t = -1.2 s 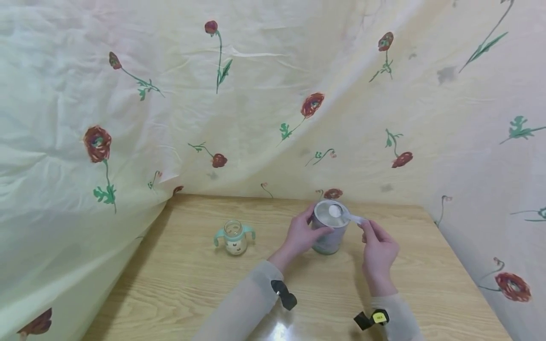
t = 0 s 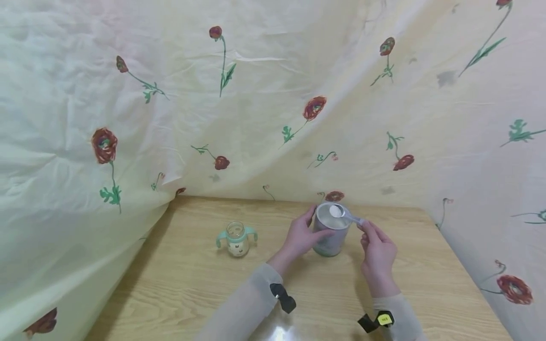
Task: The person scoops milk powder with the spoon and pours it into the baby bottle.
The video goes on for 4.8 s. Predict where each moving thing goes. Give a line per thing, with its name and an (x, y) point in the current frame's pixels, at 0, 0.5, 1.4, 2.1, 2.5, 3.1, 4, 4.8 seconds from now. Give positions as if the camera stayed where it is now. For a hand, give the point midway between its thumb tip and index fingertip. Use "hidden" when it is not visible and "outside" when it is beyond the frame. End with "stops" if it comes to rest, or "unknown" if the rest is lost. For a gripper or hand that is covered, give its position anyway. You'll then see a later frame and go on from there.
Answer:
metal measuring spoon: (348, 217) (344, 215) (334, 215) (325, 216) (317, 218) (308, 219) (263, 222) (253, 226)
left hand: (333, 217) (325, 218) (298, 213) (262, 212) (239, 215) (234, 222) (241, 232) (242, 233)
right hand: (372, 220) (369, 220) (358, 221) (350, 222) (342, 222) (331, 224) (286, 224) (277, 227)

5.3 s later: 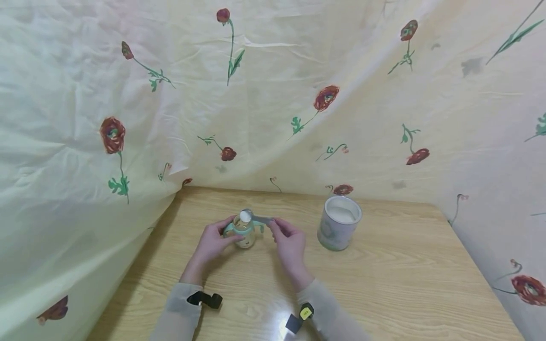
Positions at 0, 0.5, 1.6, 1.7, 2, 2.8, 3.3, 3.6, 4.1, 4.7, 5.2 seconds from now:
metal measuring spoon: (257, 219) (253, 224) (254, 227) (254, 227) (254, 226) (254, 227) (257, 221) (264, 216) (292, 206) (327, 200) (348, 205)
left hand: (249, 226) (250, 227) (251, 227) (251, 227) (250, 227) (250, 227) (251, 226) (249, 223) (247, 216) (262, 203) (295, 210)
right hand: (279, 220) (270, 228) (268, 231) (269, 230) (269, 230) (268, 231) (276, 224) (286, 219) (317, 211) (354, 205) (375, 209)

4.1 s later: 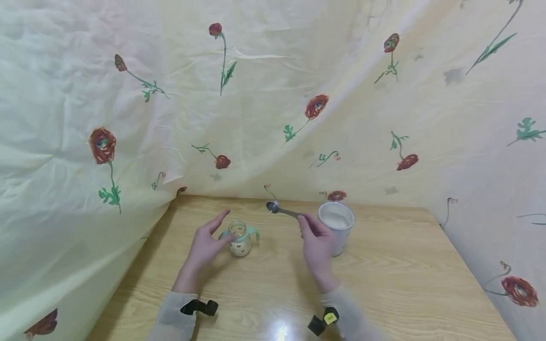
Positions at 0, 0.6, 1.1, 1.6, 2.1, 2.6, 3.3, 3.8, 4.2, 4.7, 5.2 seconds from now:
metal measuring spoon: (285, 211) (320, 205) (340, 210) (347, 218) (348, 222) (346, 220) (344, 220) (341, 218) (332, 220) (337, 222) (347, 218)
left hand: (241, 222) (256, 209) (289, 215) (316, 223) (326, 222) (332, 218) (336, 216) (339, 216) stops
right hand: (310, 217) (346, 210) (367, 213) (374, 219) (370, 221) (365, 221) (357, 223) (351, 222) (340, 225) (349, 218) (370, 217)

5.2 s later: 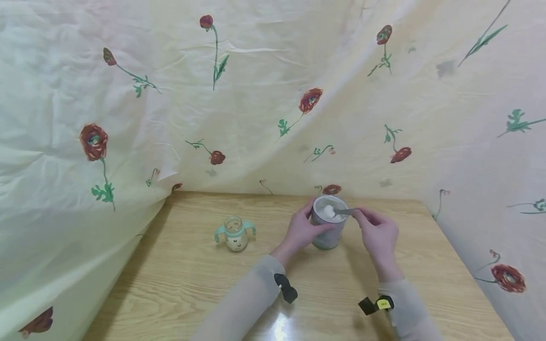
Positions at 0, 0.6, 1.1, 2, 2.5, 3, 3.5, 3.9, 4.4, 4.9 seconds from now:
metal measuring spoon: (341, 211) (344, 213) (341, 213) (343, 213) (343, 213) (344, 213) (343, 211) (343, 210) (334, 209) (316, 209)
left hand: (336, 210) (336, 210) (335, 210) (336, 210) (337, 210) (335, 210) (330, 209) (322, 209) (307, 209) (278, 208)
right hand: (364, 211) (370, 214) (366, 214) (368, 214) (370, 215) (370, 214) (370, 213) (368, 212) (360, 212) (341, 213)

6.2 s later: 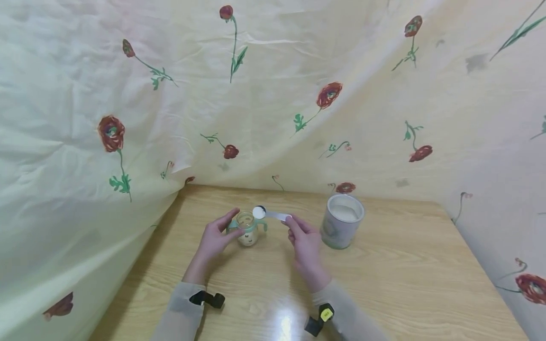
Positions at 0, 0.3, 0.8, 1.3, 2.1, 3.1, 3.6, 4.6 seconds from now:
metal measuring spoon: (271, 215) (264, 215) (260, 217) (258, 219) stops
right hand: (296, 216) (288, 215) (282, 216) (275, 221) (271, 225) stops

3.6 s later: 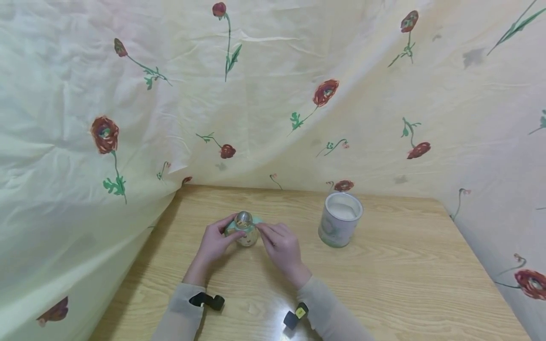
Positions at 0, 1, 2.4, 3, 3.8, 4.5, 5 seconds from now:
metal measuring spoon: (253, 224) (255, 223) (315, 201) (350, 204) (341, 214) (345, 211) (353, 209)
left hand: (251, 223) (251, 223) (270, 207) (320, 211) (346, 212) stops
right hand: (266, 229) (269, 226) (340, 207) (373, 207) (347, 216) (359, 208) (376, 207)

